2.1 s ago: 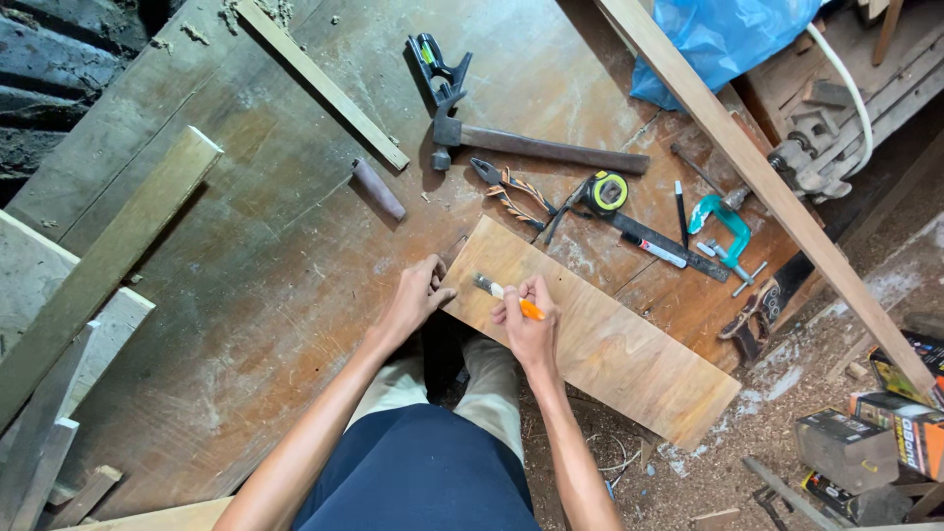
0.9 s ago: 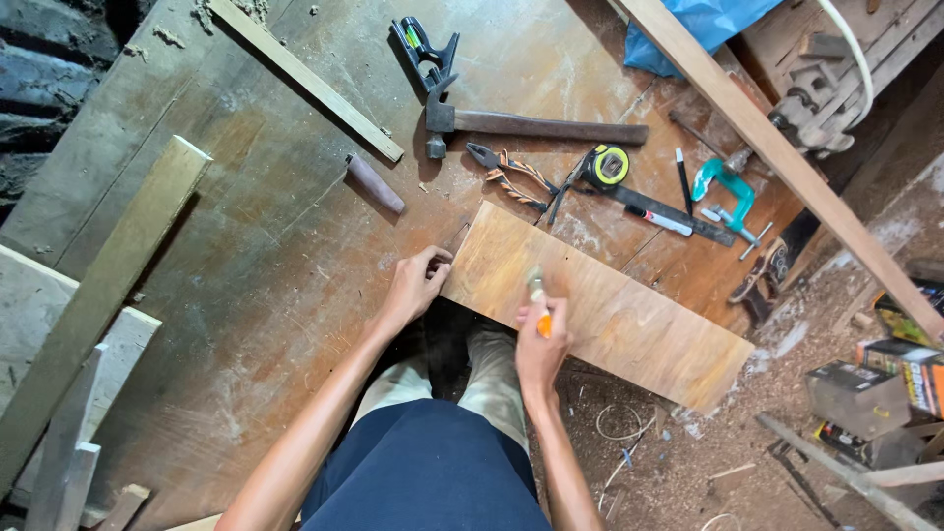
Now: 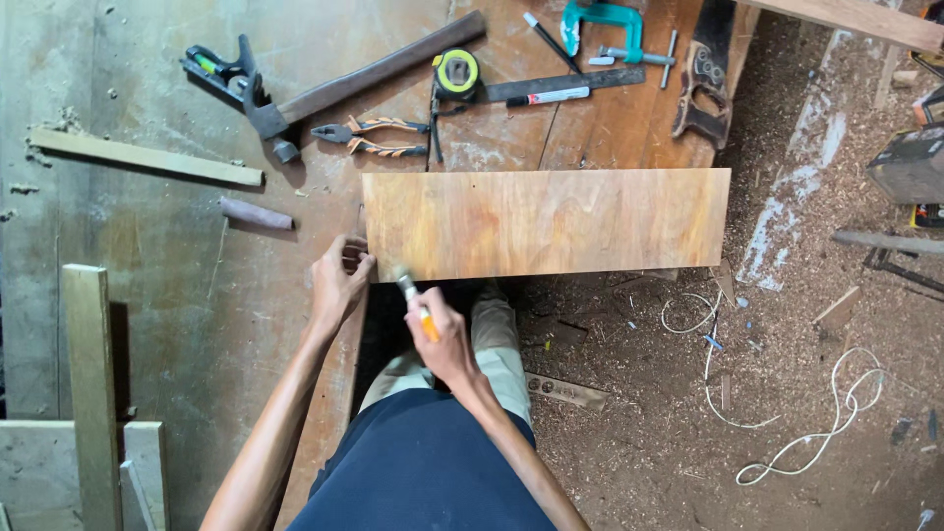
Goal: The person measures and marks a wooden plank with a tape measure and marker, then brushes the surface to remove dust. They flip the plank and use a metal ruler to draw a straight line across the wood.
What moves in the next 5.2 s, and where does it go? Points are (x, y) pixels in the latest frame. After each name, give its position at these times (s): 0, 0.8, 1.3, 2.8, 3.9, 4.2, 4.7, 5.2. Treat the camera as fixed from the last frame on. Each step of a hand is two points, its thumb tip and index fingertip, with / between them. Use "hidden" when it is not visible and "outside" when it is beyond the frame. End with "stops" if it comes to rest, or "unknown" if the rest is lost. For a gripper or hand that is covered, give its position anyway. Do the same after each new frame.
paintbrush with white and orange handle: (416, 304) (640, 284) (611, 274) (452, 250) (375, 277) (424, 263) (431, 279) (411, 316)
left hand: (369, 255)/(361, 245) (414, 266)/(403, 233) (383, 273)/(367, 235) (313, 262)/(310, 228) (310, 263)/(308, 233) (311, 261)/(312, 234) (325, 258)/(324, 232) (343, 256)/(344, 232)
right hand: (432, 303)/(435, 300) (639, 276)/(635, 278) (594, 272)/(592, 272) (443, 254)/(442, 255) (373, 277)/(377, 279) (423, 269)/(427, 268) (423, 291)/(426, 290) (408, 322)/(408, 319)

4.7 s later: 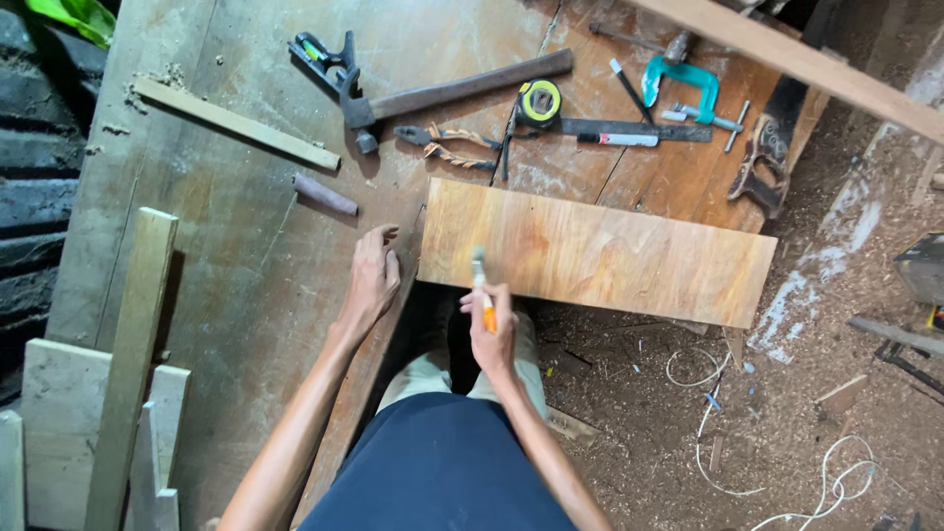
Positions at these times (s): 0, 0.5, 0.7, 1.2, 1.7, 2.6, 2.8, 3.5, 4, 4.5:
paintbrush with white and orange handle: (482, 289) (457, 321) (487, 310) (525, 313) (609, 293) (640, 241) (596, 240) (595, 233) (563, 241) (493, 222)
left hand: (388, 255)/(391, 231) (405, 256)/(409, 233) (419, 256)/(424, 233) (458, 263)/(462, 238) (512, 259)/(517, 230) (527, 243)/(525, 221) (520, 238)/(517, 218) (480, 242)/(482, 221) (449, 240)/(451, 221) (425, 243)/(424, 224)
right hand: (474, 299)/(475, 298) (454, 326)/(454, 324) (480, 318)/(481, 314) (526, 314)/(526, 312) (614, 289)/(608, 286) (637, 245)/(635, 243) (605, 250)/(602, 248) (599, 234)/(597, 231) (561, 243)/(559, 238) (490, 225)/(484, 225)

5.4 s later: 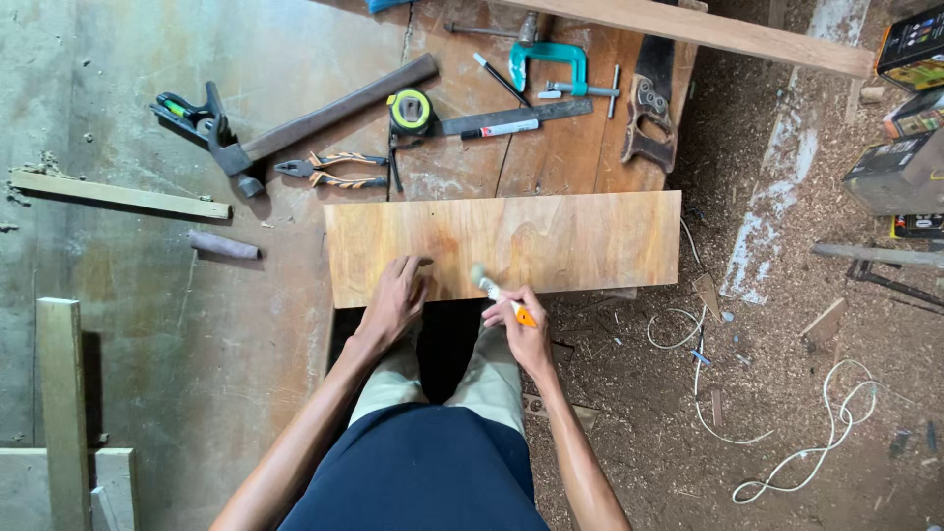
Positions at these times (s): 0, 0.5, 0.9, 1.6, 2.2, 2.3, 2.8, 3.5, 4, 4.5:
paintbrush with white and orange handle: (501, 296) (549, 323) (650, 310) (712, 306) (594, 289) (677, 286) (682, 280) (569, 268) (551, 261) (536, 252)
left hand: (423, 285)/(427, 262) (479, 286)/(484, 260) (536, 283)/(542, 258) (554, 274)/(558, 249) (551, 266)/(556, 243) (549, 263)/(554, 243) (511, 256)/(520, 235) (526, 263)/(523, 242) (521, 258)/(519, 233) (502, 245)/(499, 223)
right hand: (503, 300)/(502, 301) (563, 319)/(562, 319) (649, 312)/(645, 314) (678, 301)/(680, 303) (621, 289)/(620, 291) (648, 293)/(648, 291) (677, 282)/(679, 282) (570, 268)/(572, 266) (558, 261)/(559, 260) (543, 254)/(545, 252)

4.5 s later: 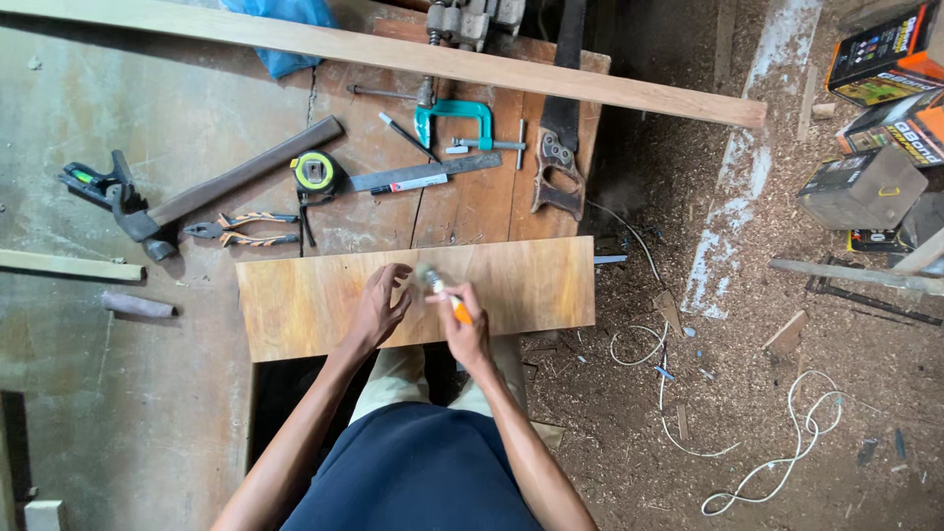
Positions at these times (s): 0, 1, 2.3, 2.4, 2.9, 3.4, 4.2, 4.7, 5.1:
paintbrush with white and orange handle: (445, 294) (478, 293) (499, 354) (529, 332) (450, 305) (436, 314) (349, 333) (314, 338) (461, 307)
left hand: (411, 290)/(407, 269) (415, 288)/(414, 268) (400, 288)/(399, 272) (392, 289)/(388, 273) (351, 337)/(347, 338) (322, 345)/(333, 358) (289, 365)/(310, 370) (296, 363)/(305, 361) (342, 366)/(318, 326)
right hand: (453, 294)/(455, 292) (486, 293)/(487, 294) (504, 354)/(503, 356) (528, 340)/(528, 341) (450, 308)/(454, 310) (435, 321)/(436, 319) (353, 328)/(358, 330) (309, 341)/(317, 342) (440, 322)/(441, 315)

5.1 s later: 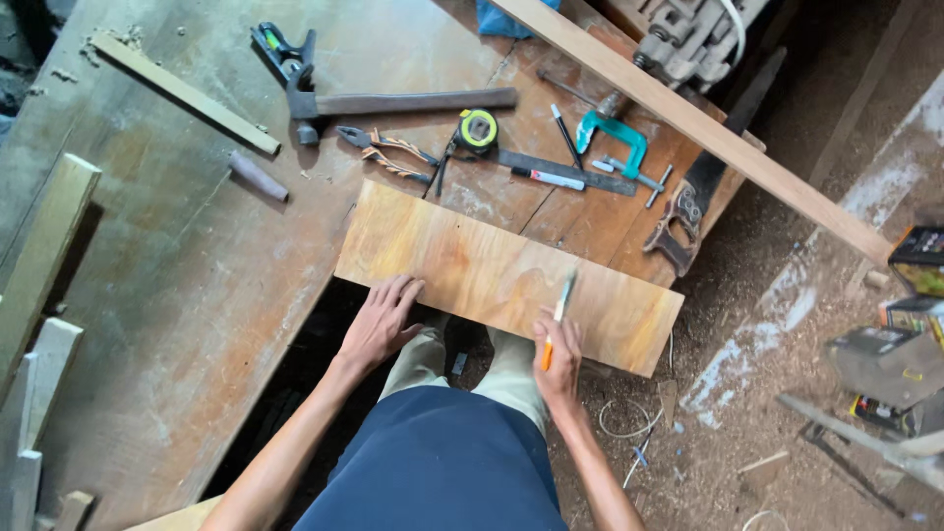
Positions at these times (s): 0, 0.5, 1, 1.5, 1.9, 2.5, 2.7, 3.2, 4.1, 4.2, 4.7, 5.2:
wide plywood plank: (506, 280) (506, 284) (516, 291) (526, 306) (522, 292) (508, 289) stops
paintbrush with white and orange handle: (559, 317) (575, 334) (600, 332) (633, 287) (627, 270) (570, 322) (671, 353) (695, 355) (610, 368) (661, 387) (632, 398) (576, 372)
left hand: (420, 327)/(416, 282) (427, 312)/(448, 289) (420, 321)/(451, 298) (460, 268)/(471, 252) (468, 237)/(471, 225) (459, 292)/(466, 259) (457, 296)/(465, 260) (452, 300)/(461, 265) (539, 307)/(559, 283) (540, 309)/(559, 286) (542, 315)/(562, 289) (543, 316)/(564, 291)
right hand: (534, 323)/(536, 317) (547, 352)/(563, 336) (588, 339)/(588, 333) (579, 309)/(609, 310) (587, 281)/(608, 278) (567, 331)/(573, 331) (668, 351)/(672, 351) (679, 348)/(681, 349) (609, 377)/(608, 376) (652, 391)/(656, 389) (621, 403)/(625, 401) (585, 388)/(591, 386)

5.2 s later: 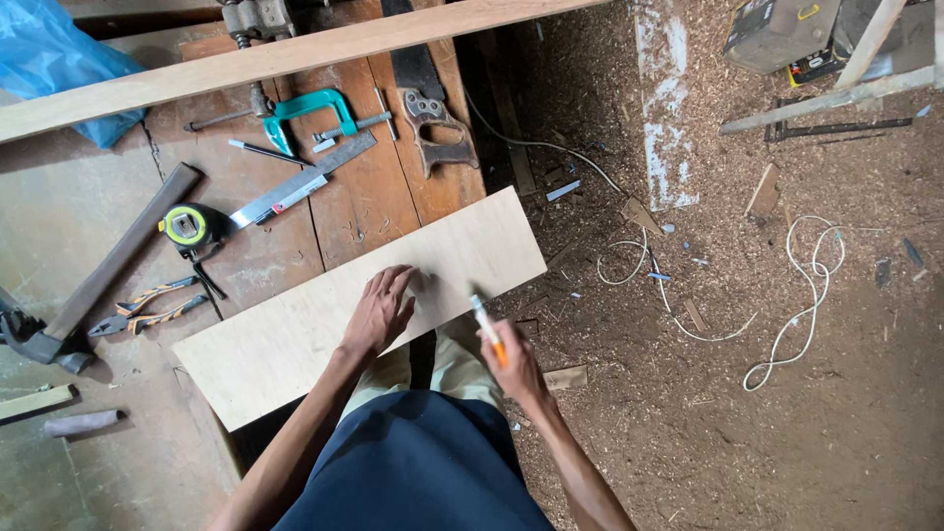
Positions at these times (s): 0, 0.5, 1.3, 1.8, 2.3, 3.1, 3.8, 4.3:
paintbrush with white and orange handle: (485, 323) (543, 295) (379, 301) (258, 347) (198, 337) (227, 441) (255, 362) (5, 153)
left hand: (413, 303)/(414, 270) (404, 305)/(403, 272) (281, 354)/(274, 340) (240, 419)/(236, 412) (258, 430)/(258, 423) (248, 430)/(268, 418) (281, 346)/(293, 340) (281, 381)/(291, 377)
right hand: (502, 330)/(506, 324) (525, 306)/(528, 304) (395, 314)/(396, 304) (290, 362)/(288, 353) (241, 353)/(239, 345) (273, 447)/(234, 415) (302, 357)/(302, 357) (137, 187)/(152, 149)

